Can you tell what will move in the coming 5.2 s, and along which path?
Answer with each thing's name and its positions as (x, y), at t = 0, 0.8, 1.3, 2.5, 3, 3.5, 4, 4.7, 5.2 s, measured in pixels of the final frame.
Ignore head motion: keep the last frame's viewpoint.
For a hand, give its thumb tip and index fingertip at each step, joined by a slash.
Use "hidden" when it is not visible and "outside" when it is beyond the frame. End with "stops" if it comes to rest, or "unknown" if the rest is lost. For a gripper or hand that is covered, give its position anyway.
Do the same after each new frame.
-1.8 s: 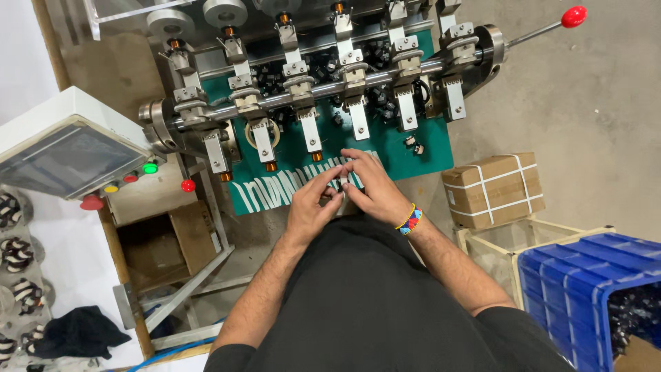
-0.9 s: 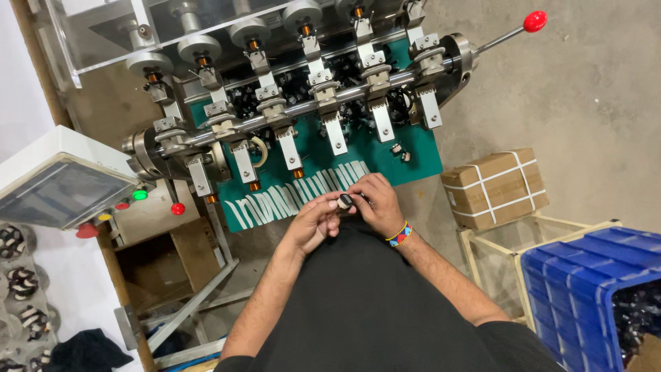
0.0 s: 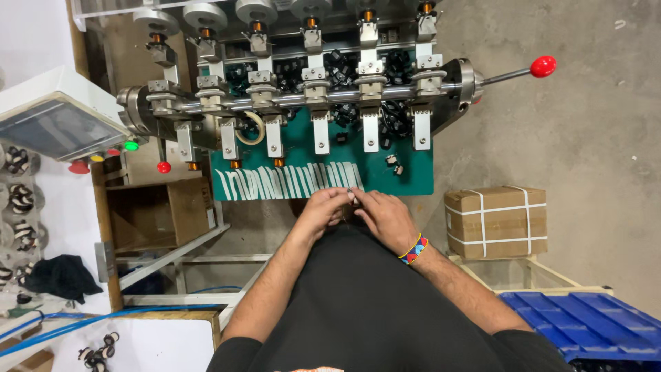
small black bobbin with copper coil: (351, 200) (382, 166) stops
small black bobbin with copper coil: (279, 162) (279, 162) (282, 190) (320, 182) (280, 193) (277, 189) (314, 194) (321, 208) (297, 203)
white tape strip: (357, 175) (357, 175) (357, 175) (357, 175) (357, 179) (321, 203) (318, 214) (313, 211) (296, 203)
left hand: (351, 194)/(355, 197) (265, 169)/(268, 169) (279, 197)/(282, 180) (323, 192)/(320, 174) (290, 201)/(285, 183) (289, 199)/(286, 179) (317, 201)/(322, 183) (309, 206)/(324, 197) (297, 213)/(302, 188)
right hand: (359, 210)/(354, 190) (333, 185)/(337, 169) (306, 181)/(299, 200) (326, 211)/(327, 211) (350, 164)/(353, 153) (329, 194)/(330, 191) (326, 193)/(331, 175) (330, 197)/(329, 191) (307, 199)/(309, 194)

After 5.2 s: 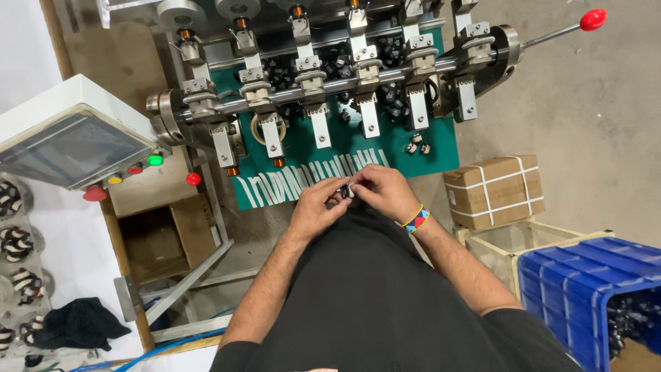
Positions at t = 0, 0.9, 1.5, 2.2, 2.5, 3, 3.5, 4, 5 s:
small black bobbin with copper coil: (345, 192) (391, 154) (418, 131) stops
small black bobbin with copper coil: (279, 162) (279, 162) (279, 162) (309, 207) (315, 182) (361, 173) (338, 183) (333, 185) (346, 193)
white tape strip: (383, 158) (383, 158) (383, 158) (383, 158) (383, 158) (383, 158) (383, 158) (383, 158) (341, 195)
left hand: (348, 203)/(349, 177) (346, 179)/(337, 174) (248, 172)/(248, 172) (300, 217)/(301, 196) (317, 190)/(320, 171) (358, 184)/(355, 165) (337, 192)/(328, 177) (336, 194)/(327, 176) (333, 192)/(343, 183)
right hand: (354, 187)/(354, 182) (376, 184)/(377, 172) (362, 173)/(365, 163) (316, 187)/(324, 212) (338, 191)/(333, 207) (364, 195)/(361, 195) (383, 164)/(383, 144) (375, 157)/(377, 154) (357, 191)/(357, 187)

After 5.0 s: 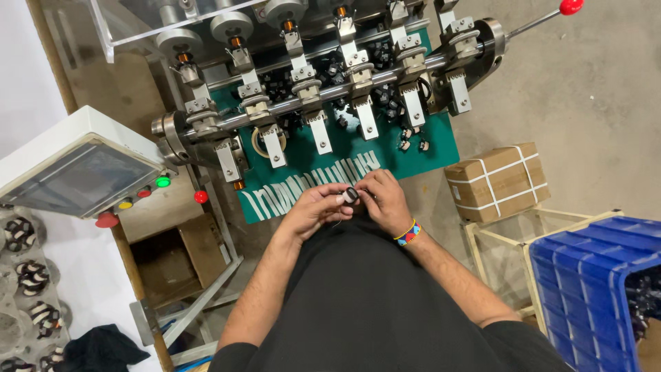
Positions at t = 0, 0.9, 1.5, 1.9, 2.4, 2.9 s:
small black bobbin with copper coil: (350, 195) (373, 180) (394, 152) stops
small black bobbin with copper coil: (239, 185) (239, 185) (239, 185) (239, 185) (283, 215) (331, 185)
white tape strip: (346, 197) (378, 181) hidden hidden hidden hidden
left hand: (337, 196)/(346, 186) (379, 189)/(372, 177) (230, 165)/(219, 159) (248, 194)/(247, 189) (284, 228)/(279, 206) (327, 192)/(333, 177)
right hand: (361, 192)/(360, 188) (388, 191)/(378, 175) (381, 156)/(386, 147) (270, 192)/(266, 183) (294, 195)/(305, 217) (348, 194)/(346, 200)

